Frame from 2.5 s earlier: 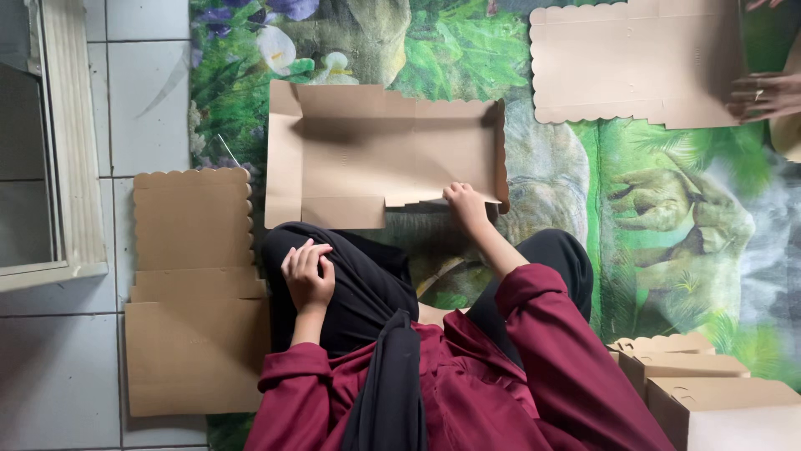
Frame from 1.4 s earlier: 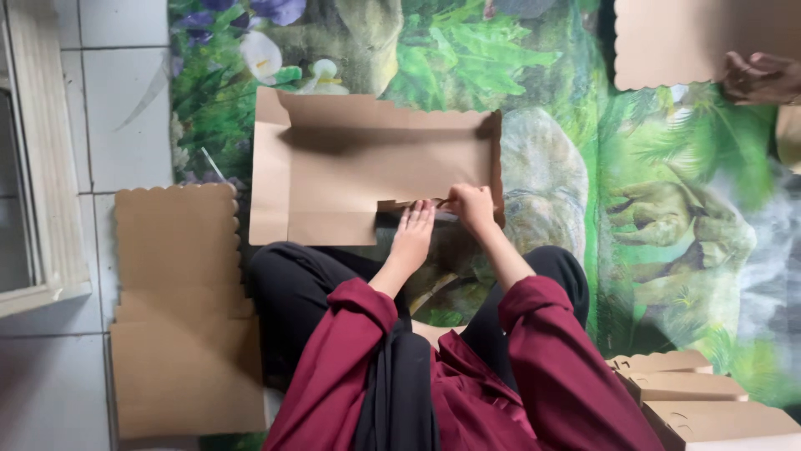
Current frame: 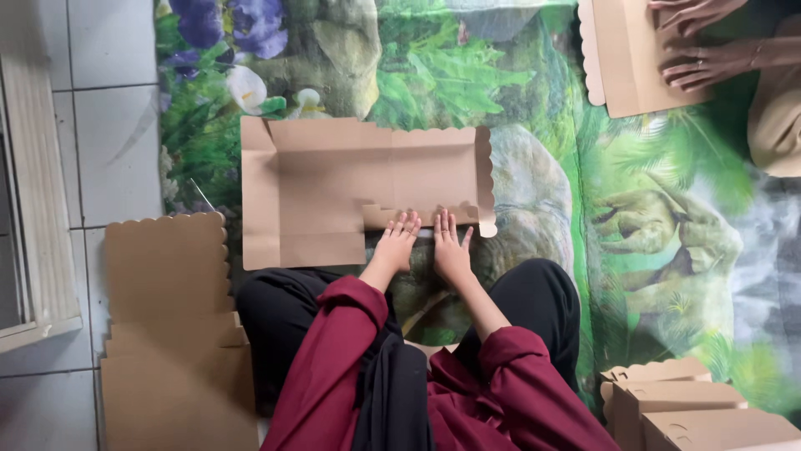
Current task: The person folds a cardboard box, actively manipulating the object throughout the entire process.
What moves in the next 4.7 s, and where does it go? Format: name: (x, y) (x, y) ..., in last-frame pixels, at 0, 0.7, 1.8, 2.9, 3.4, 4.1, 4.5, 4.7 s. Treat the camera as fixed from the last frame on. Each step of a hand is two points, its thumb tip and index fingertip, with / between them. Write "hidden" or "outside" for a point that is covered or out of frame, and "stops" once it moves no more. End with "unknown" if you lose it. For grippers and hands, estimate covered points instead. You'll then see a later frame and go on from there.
brown cardboard box blank with scalloped edges: (369, 183) (367, 189) (366, 188) (466, 211) (472, 201) (456, 213) (447, 212) (446, 211)
left hand: (404, 264)/(419, 220) (398, 258)/(416, 218) (274, 305)/(280, 329) (278, 302)/(281, 327) (279, 300)/(282, 324) (308, 295)/(306, 312) (381, 267)/(386, 268) (378, 262)/(383, 262)
right hand: (447, 255)/(438, 217) (458, 245)/(452, 217) (437, 287)/(424, 276) (476, 262)/(476, 252) (436, 265)/(421, 235) (414, 258)/(405, 258) (424, 266)/(423, 266) (433, 261)/(433, 258)

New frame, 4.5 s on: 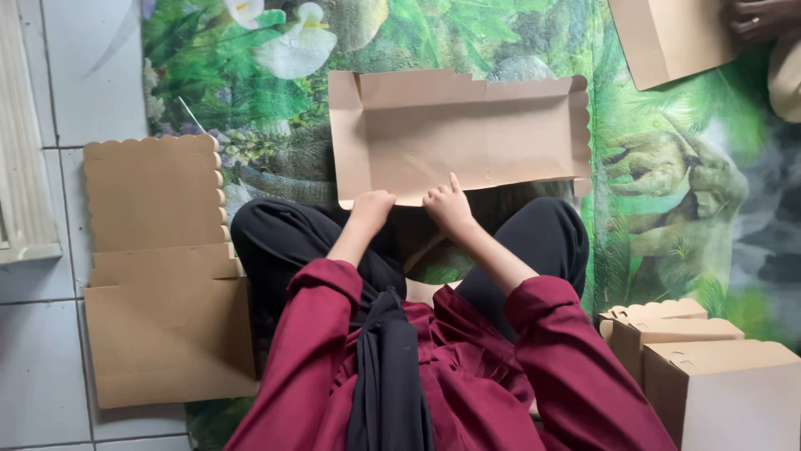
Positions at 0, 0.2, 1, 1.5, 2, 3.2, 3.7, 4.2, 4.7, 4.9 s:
brown cardboard box blank with scalloped edges: (461, 139) (460, 138) (464, 133) (464, 135) (467, 134) (467, 132) (475, 140) (477, 146) (471, 150) (469, 157)
left hand: (385, 204)/(391, 205) (383, 197)/(388, 199) (423, 223)/(427, 187) (420, 213)/(425, 179) (421, 220)/(425, 190) (363, 225)/(356, 190) (365, 196)/(361, 189) (369, 196)/(357, 186) (366, 219)/(366, 217) (372, 241)/(369, 241)
right hand: (431, 203)/(429, 203) (440, 199)/(441, 195) (438, 183)/(460, 177) (453, 218)/(439, 187) (450, 215)/(440, 185) (394, 181)/(386, 175) (409, 222)/(409, 222) (400, 228)/(391, 209) (449, 253)/(458, 250) (442, 252)/(465, 247)

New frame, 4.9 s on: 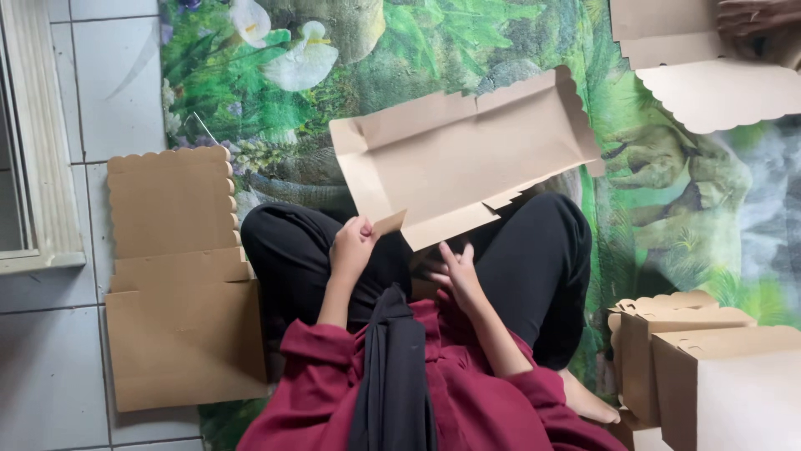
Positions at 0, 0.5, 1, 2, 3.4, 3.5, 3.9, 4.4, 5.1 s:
brown cardboard box blank with scalloped edges: (466, 153) (413, 120) (414, 116) (415, 123) (401, 126) (401, 126) (404, 126) (406, 125) (412, 122)
left hand: (374, 236)/(371, 235) (450, 301)/(462, 280) (356, 231)/(347, 245) (384, 215)/(376, 220) (392, 221)/(385, 229) (393, 221)/(386, 228) (396, 224)/(385, 224) (396, 224)/(373, 211) (423, 212)/(429, 205)
right hand: (441, 242)/(465, 239) (494, 178)/(505, 167) (383, 241)/(378, 230) (425, 232)/(425, 230) (404, 207)/(410, 206) (403, 208)/(410, 209) (403, 207)/(406, 207) (405, 226)/(415, 225) (440, 224)/(441, 216)

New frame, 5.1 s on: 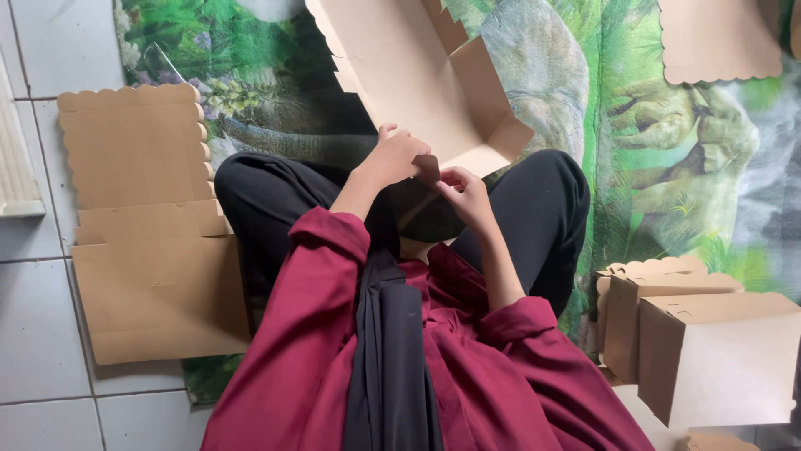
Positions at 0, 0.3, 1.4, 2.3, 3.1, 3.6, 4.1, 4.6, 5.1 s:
brown cardboard box blank with scalloped edges: (407, 68) (407, 66) (402, 67) (402, 63) (399, 64) (396, 64) (388, 68) stops
left hand: (416, 170)/(422, 162) (415, 169)/(417, 162) (412, 172)/(418, 159) (409, 172)/(418, 165) (399, 166)/(388, 137) (393, 178)/(387, 173) (398, 178)/(391, 176) (396, 181)/(388, 178) (393, 180)/(382, 180)
right hand: (434, 184)/(435, 176) (432, 182)/(432, 174) (425, 187)/(429, 175) (427, 178)/(428, 172) (424, 173)/(423, 166) (412, 174)/(411, 168) (404, 179)/(403, 171) (400, 178)/(398, 172) (395, 182)/(396, 175)

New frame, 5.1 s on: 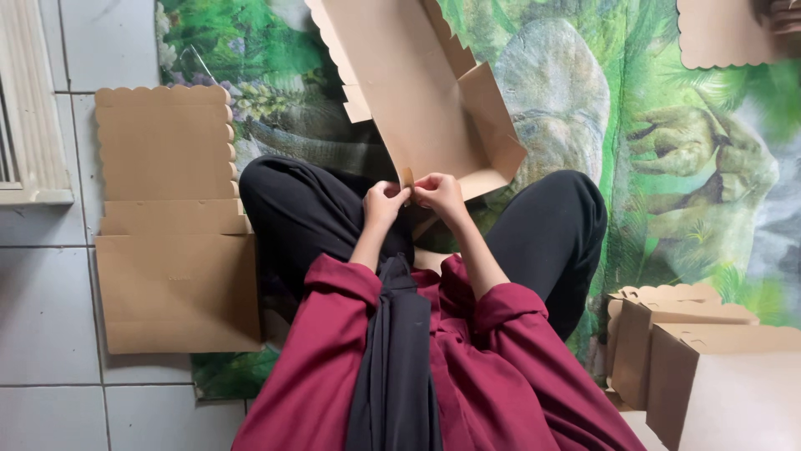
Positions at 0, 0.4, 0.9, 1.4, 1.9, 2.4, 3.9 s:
brown cardboard box blank with scalloped edges: (411, 83) (415, 94) (416, 91) (427, 86) (444, 98) stops
left hand: (410, 191)/(398, 189) (395, 184)/(389, 188) (392, 200)/(385, 201) (388, 195)/(384, 197) (391, 198)/(377, 187) (385, 188)/(376, 186) (469, 197)/(465, 194)
right hand: (412, 192)/(414, 186) (400, 195)/(400, 189) (397, 195)/(396, 189) (397, 193)/(399, 186) (393, 190)/(396, 182) (390, 189)/(391, 182) (490, 196)/(496, 187)

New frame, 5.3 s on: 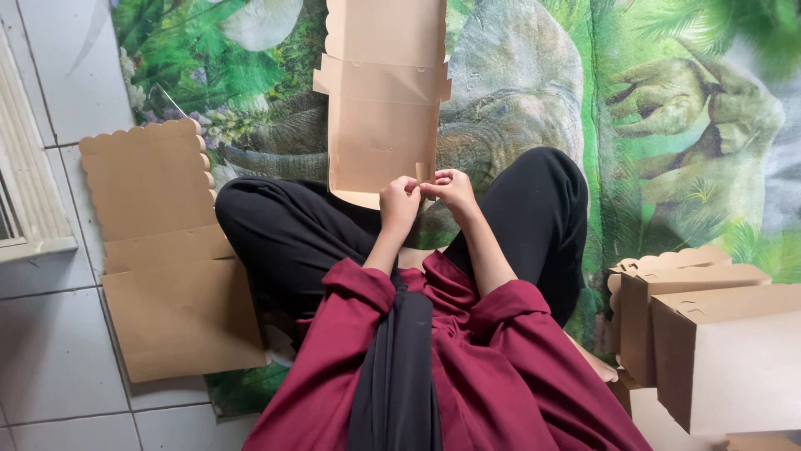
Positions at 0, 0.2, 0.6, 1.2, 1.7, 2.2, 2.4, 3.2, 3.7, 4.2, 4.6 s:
right hand: (417, 188)/(432, 177) (417, 189)/(430, 177) (441, 175)/(462, 165) (421, 187)/(424, 175) (423, 189)/(421, 179) (421, 187)/(419, 181) (422, 185)/(420, 182) (424, 187)/(426, 194) (422, 188)/(428, 192) (424, 184)/(443, 174) (415, 187)/(434, 177)

